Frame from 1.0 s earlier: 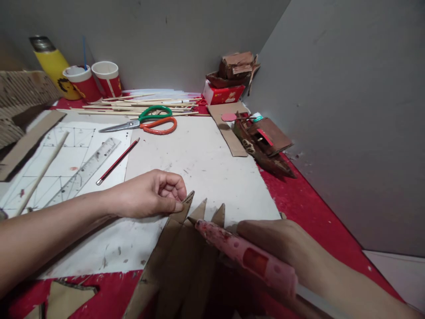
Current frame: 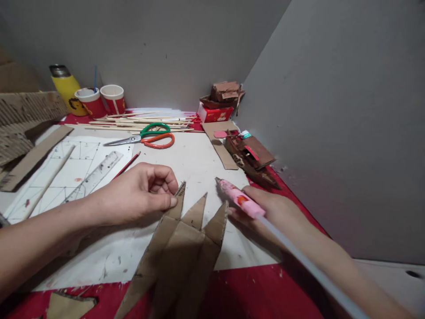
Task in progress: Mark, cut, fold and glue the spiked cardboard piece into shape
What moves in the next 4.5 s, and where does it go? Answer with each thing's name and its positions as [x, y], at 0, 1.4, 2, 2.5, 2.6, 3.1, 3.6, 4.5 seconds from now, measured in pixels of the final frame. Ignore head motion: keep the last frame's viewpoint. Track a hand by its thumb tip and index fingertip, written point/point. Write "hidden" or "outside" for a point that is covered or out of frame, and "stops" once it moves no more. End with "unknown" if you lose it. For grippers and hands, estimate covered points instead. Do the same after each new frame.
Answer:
pink hot glue gun: [240, 199] [223, 196] stops
spiked cardboard piece: [178, 259] [176, 262] [175, 264] [177, 266] [177, 265] [179, 261] [180, 261] [182, 270]
left hand: [181, 205]/[173, 197] [174, 209]/[174, 218] [176, 210]/[174, 219] [180, 212]/[177, 224] [182, 211]/[179, 225] [182, 211]/[183, 223] [191, 215]/[185, 225] [189, 221]/[184, 228]
right hand: [227, 207]/[235, 206] [193, 221]/[200, 228] [191, 220]/[199, 230] [192, 219]/[200, 234] [192, 218]/[199, 235] [190, 216]/[190, 233] [191, 218]/[199, 238] [193, 221]/[209, 242]

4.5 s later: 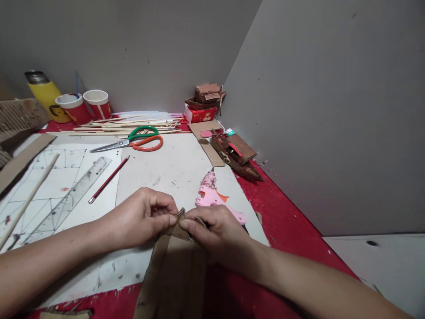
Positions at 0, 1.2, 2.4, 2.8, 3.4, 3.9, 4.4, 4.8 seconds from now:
pink hot glue gun: [211, 194] [211, 194] [211, 194] [211, 194] [211, 195] [249, 184] [246, 242] [234, 234]
spiked cardboard piece: [177, 269] [177, 272] [179, 272] [179, 271] [174, 267] [169, 270] stops
left hand: [181, 221]/[177, 228] [179, 223]/[193, 223] [181, 222]/[183, 234] [179, 222]/[182, 229] [176, 218]/[176, 225] [169, 221]/[171, 227] [168, 218]/[167, 221] [167, 218]/[166, 221]
right hand: [185, 221]/[201, 239] [185, 225]/[192, 239] [187, 226]/[202, 239] [187, 221]/[199, 236] [222, 212]/[216, 196] [259, 187]/[255, 181] [226, 259]/[209, 244] [214, 249]/[217, 254]

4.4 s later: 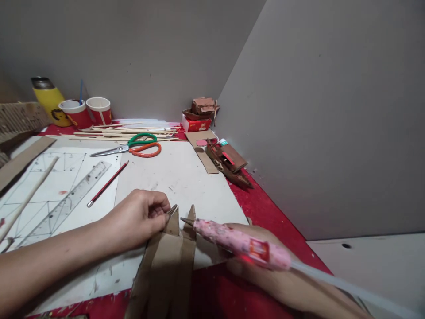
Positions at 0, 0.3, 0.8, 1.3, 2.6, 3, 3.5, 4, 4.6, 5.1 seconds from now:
pink hot glue gun: [238, 242] [227, 236] [224, 236] [221, 241] hidden [210, 193] stops
left hand: [167, 220]/[165, 224] [165, 221]/[165, 224] [165, 221]/[165, 224] [165, 222]/[165, 224] [165, 223]/[163, 225] [163, 223]/[162, 225] [166, 220]/[166, 224] [175, 220]/[171, 227] [178, 222]/[172, 229] [178, 218]/[176, 225]
right hand: [220, 259]/[205, 246] [209, 250]/[211, 256] [205, 247]/[218, 257] [206, 250]/[223, 260] unknown

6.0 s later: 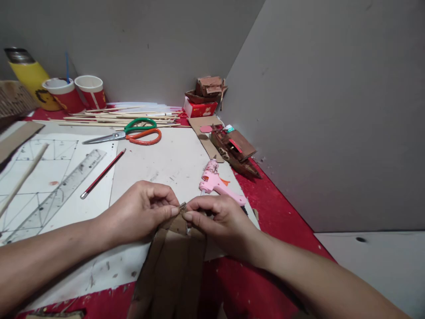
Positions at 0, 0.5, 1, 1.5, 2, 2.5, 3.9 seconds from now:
spiked cardboard piece: [172, 265] [171, 265] [170, 264] [170, 266] [171, 267] [169, 265] [158, 251]
left hand: [181, 210]/[177, 219] [180, 211]/[175, 220] [178, 217]/[175, 214] [179, 218]/[176, 219] [179, 216]/[175, 218] [181, 209]/[184, 214] [165, 186]/[163, 193]
right hand: [186, 213]/[191, 227] [182, 214]/[186, 223] [183, 213]/[184, 218] [185, 217]/[188, 226] [186, 218]/[188, 226] [184, 215]/[186, 223] [223, 188]/[221, 179]

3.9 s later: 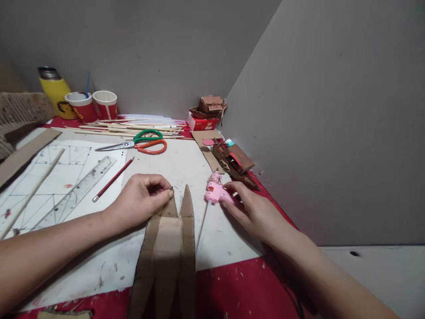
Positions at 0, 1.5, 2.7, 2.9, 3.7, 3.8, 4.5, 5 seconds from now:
pink hot glue gun: [216, 192] [220, 210] [220, 224] [220, 226] [219, 237] [220, 238] [222, 238] [222, 191]
spiked cardboard piece: [166, 253] [169, 255] [169, 256] [169, 257] [169, 260] [169, 260] [170, 261] [168, 249]
left hand: [173, 193]/[171, 199] [177, 197]/[173, 206] [176, 198]/[174, 206] [177, 199]/[174, 206] [176, 202]/[174, 211] [176, 203]/[174, 212] [176, 203]/[174, 211] [172, 192]/[170, 200]
right hand: [225, 198]/[223, 189] [206, 219]/[190, 204] unknown

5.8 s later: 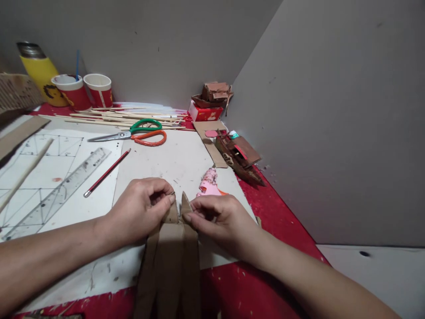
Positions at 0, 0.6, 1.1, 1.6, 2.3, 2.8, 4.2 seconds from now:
spiked cardboard piece: [170, 258] [168, 263] [169, 263] [170, 263] [168, 264] stops
left hand: [172, 197]/[172, 205] [175, 203]/[174, 213] [178, 208]/[181, 220] [176, 210]/[176, 227] [167, 225]/[162, 227] [169, 226]/[163, 227] [171, 221]/[160, 231]
right hand: [187, 215]/[204, 226] [186, 218]/[201, 231] [186, 220]/[202, 231] [186, 220]/[202, 231] [185, 219]/[198, 233] [182, 221]/[190, 235] [180, 222]/[185, 234]

